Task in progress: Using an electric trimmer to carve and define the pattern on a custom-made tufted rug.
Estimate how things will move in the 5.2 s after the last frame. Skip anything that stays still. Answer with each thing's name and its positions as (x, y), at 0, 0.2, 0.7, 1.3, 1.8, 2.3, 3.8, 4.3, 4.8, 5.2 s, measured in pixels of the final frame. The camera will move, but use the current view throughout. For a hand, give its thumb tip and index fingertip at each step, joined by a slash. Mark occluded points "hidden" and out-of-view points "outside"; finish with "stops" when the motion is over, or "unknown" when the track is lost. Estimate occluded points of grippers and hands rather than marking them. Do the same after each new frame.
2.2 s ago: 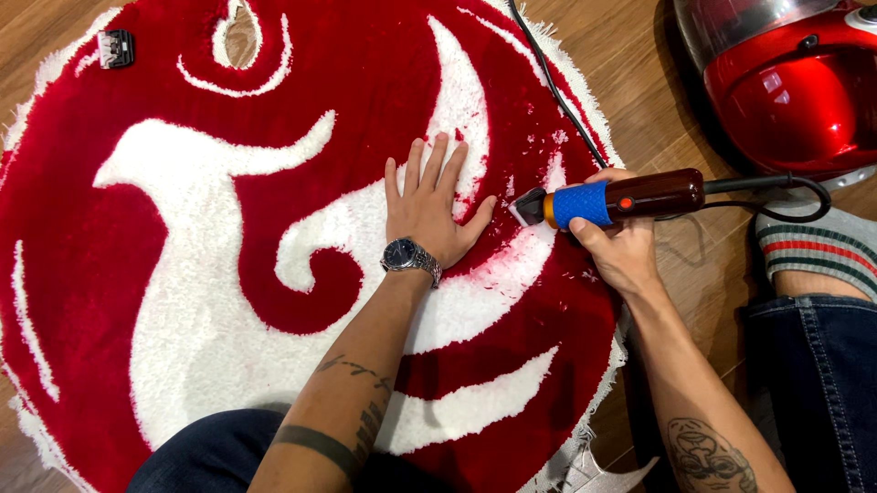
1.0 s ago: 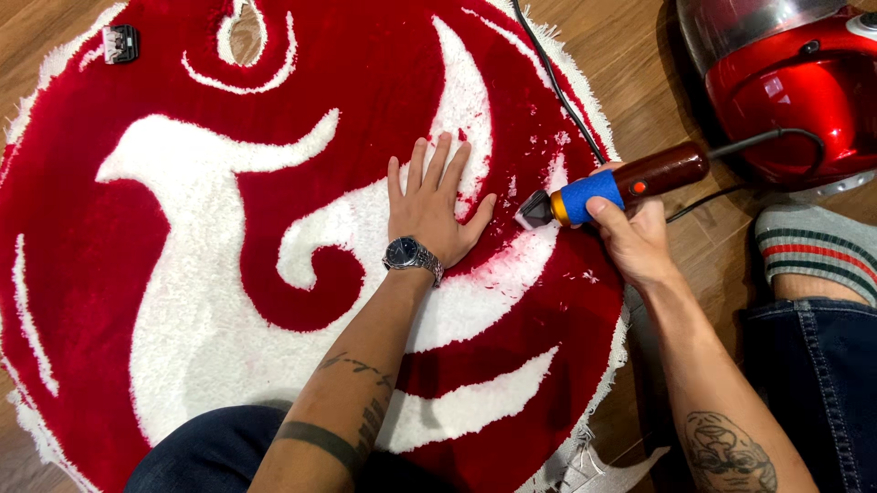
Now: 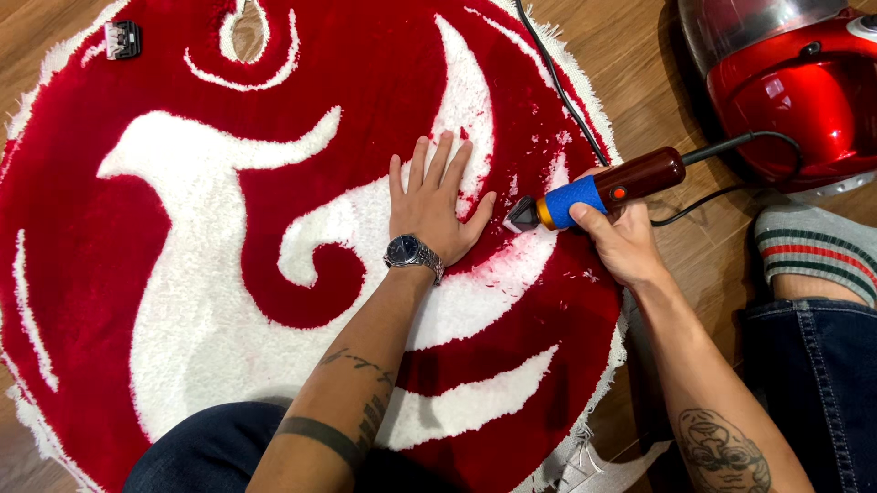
maroon electric trimmer with blue grip tape: (599, 192) (595, 193) (587, 198) (579, 204) (588, 204) (577, 211) (575, 220) (577, 221) (569, 226) (564, 227)
right hand: (568, 194)/(581, 201) (566, 197)/(578, 206) (561, 205)/(572, 206) (553, 212)/(564, 202) (561, 218)/(572, 189) (552, 226)/(560, 195) (551, 228)/(562, 210) (554, 229)/(567, 210) (549, 236)/(562, 208) (543, 236)/(558, 209)

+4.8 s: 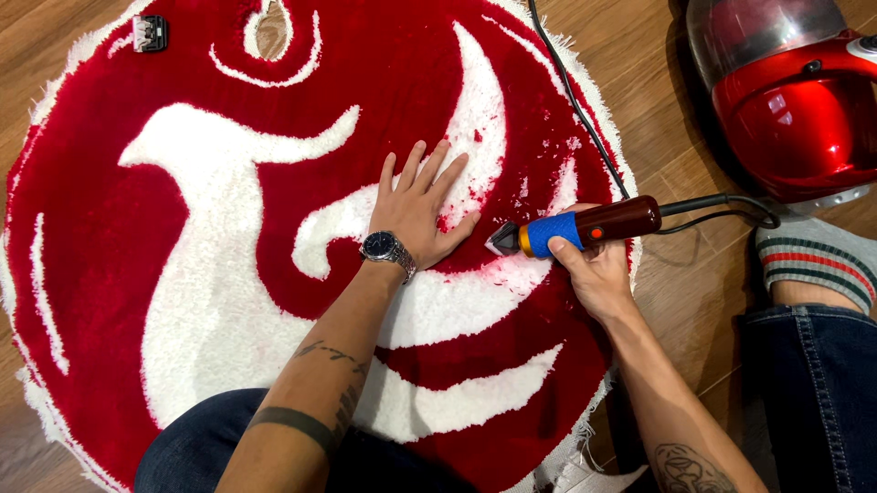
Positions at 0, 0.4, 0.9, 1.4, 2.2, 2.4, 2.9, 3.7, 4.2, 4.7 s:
maroon electric trimmer with blue grip tape: (577, 229) (572, 229) (598, 182) (581, 184) (573, 190) (573, 192) (574, 192) (562, 201) (576, 197) (559, 204)
right hand: (557, 238)/(570, 212) (552, 238)/(566, 212) (563, 184)/(589, 180) (543, 182)/(574, 182) (538, 187)/(560, 192) (539, 188)/(561, 192) (540, 188)/(564, 192) (527, 194)/(550, 196) (546, 187)/(565, 196) (526, 194)/(549, 198)

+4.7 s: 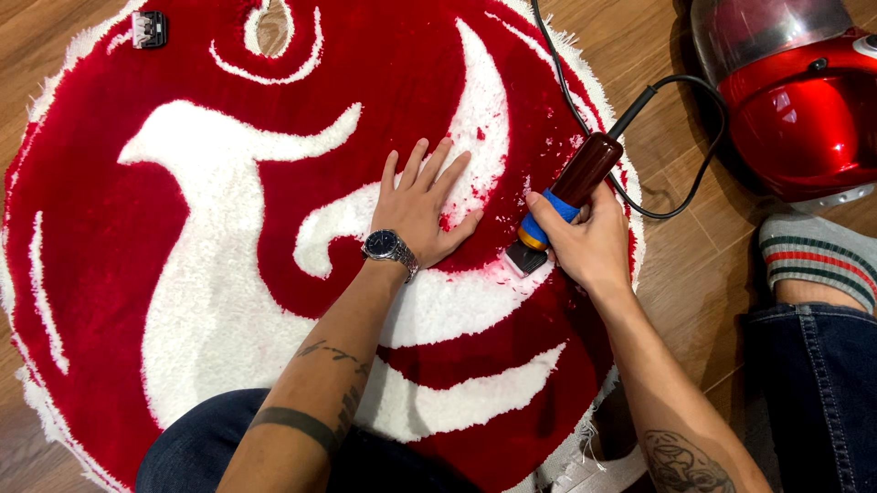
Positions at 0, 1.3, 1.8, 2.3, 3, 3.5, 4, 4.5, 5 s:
maroon electric trimmer with blue grip tape: (563, 203) (632, 204) (618, 221) (614, 208) (599, 211) (589, 215) (590, 216) (591, 220) (583, 227)
left hand: (480, 214)/(467, 156) (504, 261)/(498, 239) (453, 213)/(425, 163) (449, 210)/(420, 153) unknown
right hand: (530, 193)/(553, 197) (612, 188)/(620, 199) (596, 214)/(606, 212) (586, 206)/(599, 206) (579, 208)/(585, 211) (570, 211)/(579, 211) (569, 213)/(578, 213) (556, 218)/(574, 219) (549, 224)/(563, 229)

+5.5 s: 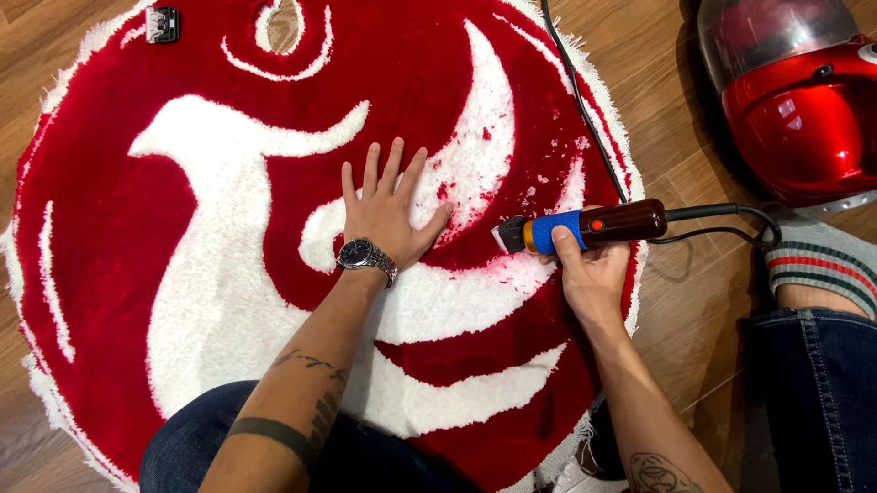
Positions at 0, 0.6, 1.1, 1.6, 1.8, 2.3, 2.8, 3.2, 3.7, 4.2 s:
maroon electric trimmer with blue grip tape: (581, 229) (588, 227) (583, 228) (581, 228) (599, 225) (584, 227) (601, 217) (590, 221) (581, 223) (599, 214)
right hand: (551, 224)/(563, 228) (558, 225)/(576, 226) (552, 224)/(565, 228) (558, 225)/(571, 228) (574, 224)/(591, 224) (556, 221)/(569, 226) (576, 208)/(587, 217) (564, 209)/(577, 217) (555, 214)/(573, 220) (570, 204)/(594, 212)

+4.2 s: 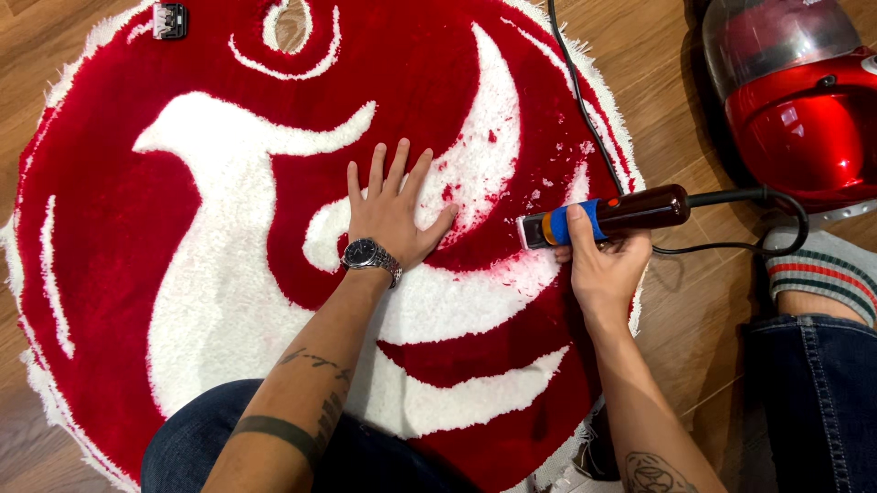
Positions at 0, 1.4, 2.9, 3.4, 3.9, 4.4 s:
maroon electric trimmer with blue grip tape: (603, 218) (580, 224) (578, 227) (572, 227) (580, 227) (598, 252)
right hand: (575, 207)/(598, 216) (552, 214)/(574, 221) (549, 214)/(571, 226) (542, 215)/(562, 227) (558, 215)/(575, 223) (562, 245)/(599, 226)

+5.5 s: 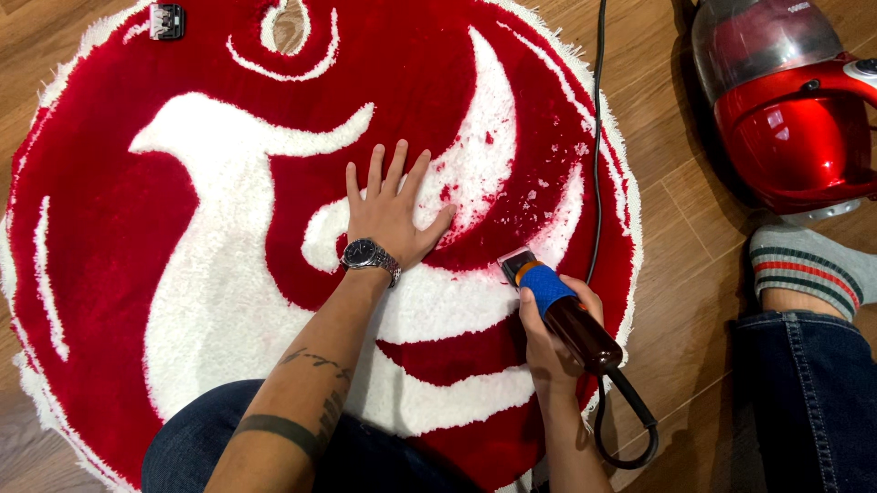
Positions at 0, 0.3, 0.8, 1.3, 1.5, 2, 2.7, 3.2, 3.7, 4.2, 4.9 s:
maroon electric trimmer with blue grip tape: (562, 310) (557, 313) (558, 314) (554, 306) (553, 306) (550, 303) (551, 302) (566, 302) (656, 265) (679, 246) (603, 239)
right hand: (524, 289)/(559, 279) (520, 290)/(555, 280) (522, 292)/(556, 283) (517, 287)/(550, 277) (517, 286)/(549, 275) (514, 283)/(548, 273) (514, 281)/(547, 270) (531, 279)/(566, 272) (627, 252)/(633, 260) (642, 238)/(656, 248) (567, 242)/(597, 215)

